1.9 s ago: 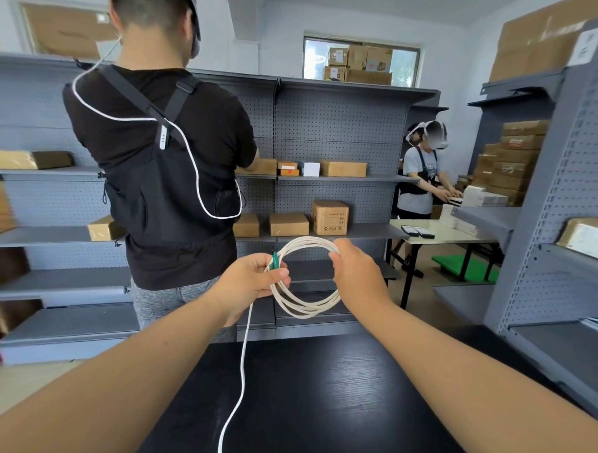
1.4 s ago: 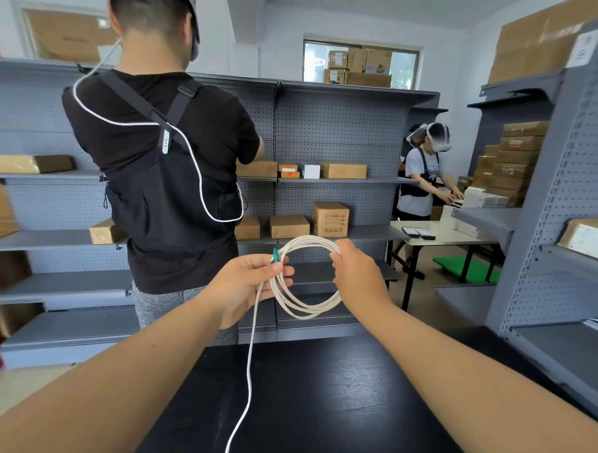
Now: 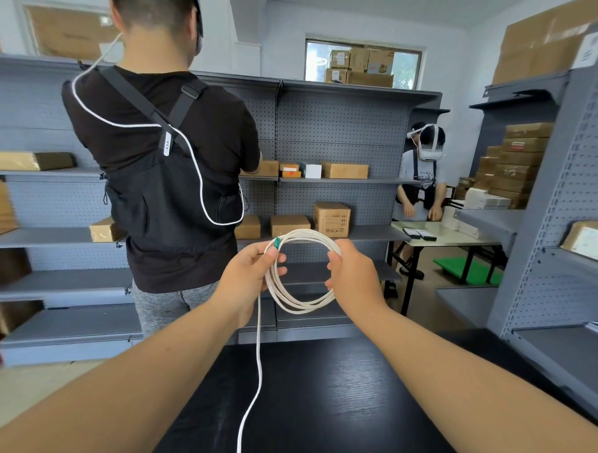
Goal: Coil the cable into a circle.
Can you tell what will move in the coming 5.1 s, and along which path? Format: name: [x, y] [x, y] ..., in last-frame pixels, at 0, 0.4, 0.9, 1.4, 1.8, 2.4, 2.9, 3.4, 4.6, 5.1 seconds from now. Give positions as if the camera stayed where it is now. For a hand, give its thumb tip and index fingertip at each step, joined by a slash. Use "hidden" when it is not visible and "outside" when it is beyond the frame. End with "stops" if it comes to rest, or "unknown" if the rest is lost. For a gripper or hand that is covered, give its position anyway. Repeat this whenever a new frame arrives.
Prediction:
white cable with green connectors: [303, 271] [299, 269] [295, 270] [303, 270] [309, 275] [304, 275] [305, 293] [311, 280] [304, 290] [307, 277]
left hand: [273, 248]/[282, 246] [269, 238]/[277, 232] [267, 237]/[277, 233] [274, 241]/[288, 236] [282, 256]/[295, 259] [282, 244]/[296, 246] [292, 253]/[300, 270] [294, 265]/[294, 243] [288, 271]/[284, 278] [279, 254]/[283, 264]
right hand: [332, 250]/[325, 252] [329, 249]/[324, 254] [326, 252]/[320, 258] [332, 246]/[325, 255] [337, 250]/[330, 255] [331, 258]/[326, 244] [314, 259]/[319, 253] [335, 249]/[334, 258] [324, 254]/[325, 256] [338, 249]/[335, 249]

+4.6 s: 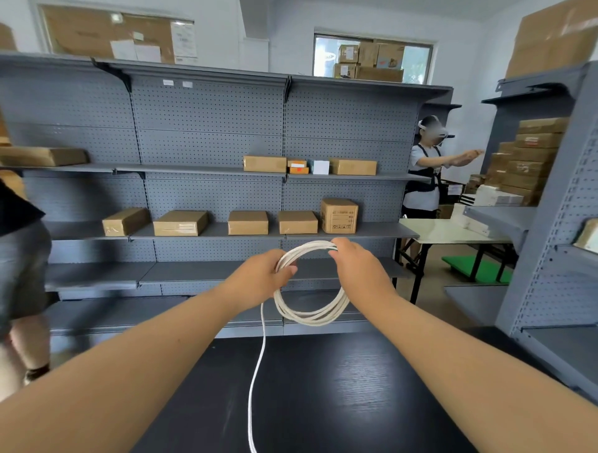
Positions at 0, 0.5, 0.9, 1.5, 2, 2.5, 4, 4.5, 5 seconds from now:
white cable with green connectors: [311, 283] [315, 271] [311, 274] [306, 287] [305, 278] [300, 291] [297, 296] [298, 296] [294, 302]
left hand: [296, 264]/[291, 271] [287, 247]/[291, 257] [286, 255]/[287, 254] [288, 257]/[282, 254] [286, 254]/[284, 258] [287, 255]/[281, 253] [291, 268]/[286, 267] [291, 264]/[281, 269] [295, 273]/[286, 273]
right hand: [332, 248]/[333, 250] [345, 243]/[342, 243] [340, 250]/[335, 248] [320, 257]/[322, 259] [328, 252]/[325, 260] [310, 261]/[310, 254] [315, 261]/[317, 261] [320, 263]/[318, 261] [312, 267]/[316, 271]

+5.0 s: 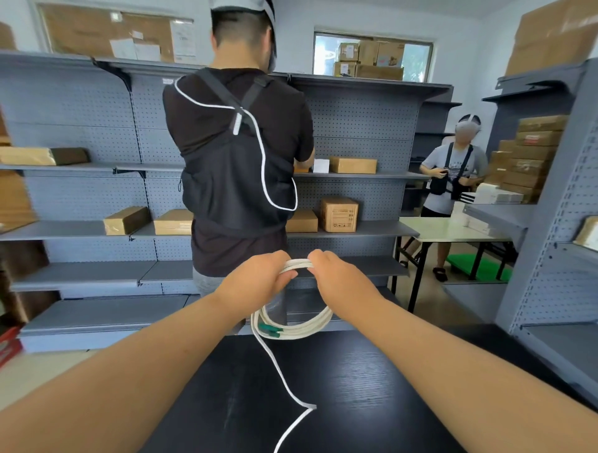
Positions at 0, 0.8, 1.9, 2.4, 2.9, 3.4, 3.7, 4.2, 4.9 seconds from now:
white cable with green connectors: [293, 299] [297, 302] [305, 288] [302, 294] [306, 285] [303, 286] [300, 291] [301, 300] [309, 288]
right hand: [311, 264]/[315, 268] [311, 273]/[311, 265] [323, 262]/[326, 265] [317, 264]/[317, 265] [324, 260]/[323, 259] [321, 255]/[320, 258] [310, 265]/[310, 246] [318, 269]/[312, 257] [335, 254]/[333, 252]

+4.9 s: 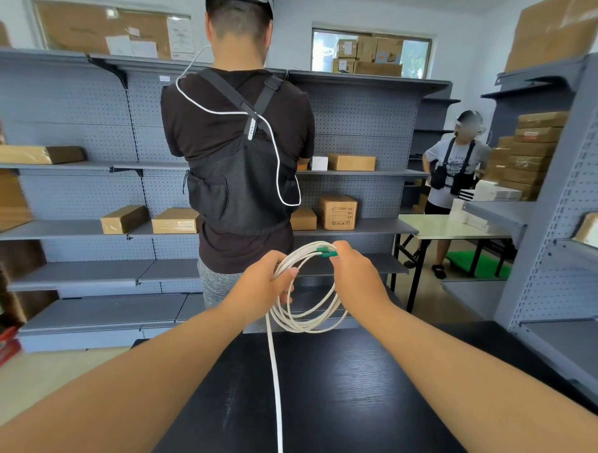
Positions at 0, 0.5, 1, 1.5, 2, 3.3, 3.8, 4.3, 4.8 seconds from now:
white cable with green connectors: [307, 287] [301, 251] [285, 179] [277, 106] [259, 239] [231, 335] [231, 344] [249, 320] [262, 329]
left hand: [294, 265]/[291, 270] [279, 217]/[295, 235] [272, 137]/[278, 159] [263, 66]/[260, 69] [248, 214]/[250, 226] [219, 298]/[221, 311] [232, 312]/[227, 321] [231, 295]/[223, 311] [258, 291]/[246, 297]
right hand: [334, 253]/[331, 251] [327, 216]/[325, 214] [321, 151]/[318, 147] [311, 91]/[311, 85] [290, 225]/[283, 218] [248, 311]/[265, 277] [249, 309]/[248, 303] [277, 298]/[271, 292] [275, 300]/[277, 280]

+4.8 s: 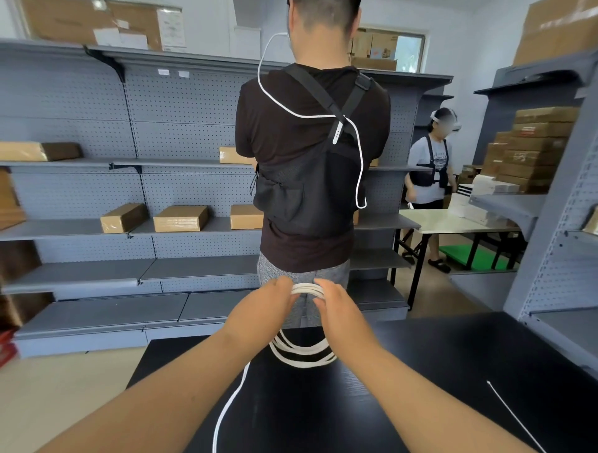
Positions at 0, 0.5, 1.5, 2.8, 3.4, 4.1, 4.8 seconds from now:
white cable with green connectors: [304, 325] [338, 312] [343, 320] [342, 311] [341, 317] [353, 298] [333, 268]
left hand: [298, 286]/[285, 293] [324, 308]/[324, 308] [350, 283]/[333, 286] [329, 284]/[324, 293] [337, 285]/[329, 301] [342, 309]/[335, 300] [311, 240]/[314, 243]
right hand: [315, 295]/[313, 275] [352, 277]/[342, 277] [362, 284]/[352, 275] [376, 281]/[373, 265] [361, 278]/[354, 279] [383, 267]/[375, 269] [358, 261]/[354, 257]

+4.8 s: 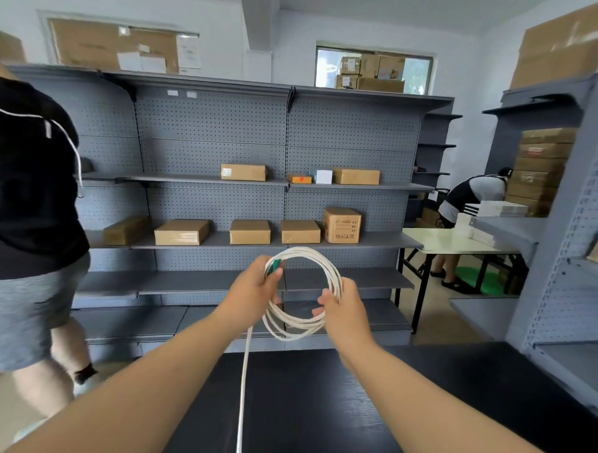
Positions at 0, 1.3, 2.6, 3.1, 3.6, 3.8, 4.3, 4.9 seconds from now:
white cable with green connectors: [301, 293] [302, 322] [297, 323] [302, 320] [297, 319] [292, 293] [285, 246] [292, 315]
left hand: [278, 264]/[282, 267] [297, 301]/[293, 306] [288, 293]/[283, 298] [294, 304]/[295, 308] [284, 284]/[294, 301] [289, 257]/[288, 273] [310, 217]/[289, 226] [300, 267]/[302, 294]
right hand: [328, 287]/[324, 283] [327, 297]/[314, 292] [304, 281]/[309, 290] [324, 277]/[321, 287] [322, 278]/[317, 289] [319, 263]/[321, 261] [314, 230]/[318, 207] [312, 280]/[310, 276]

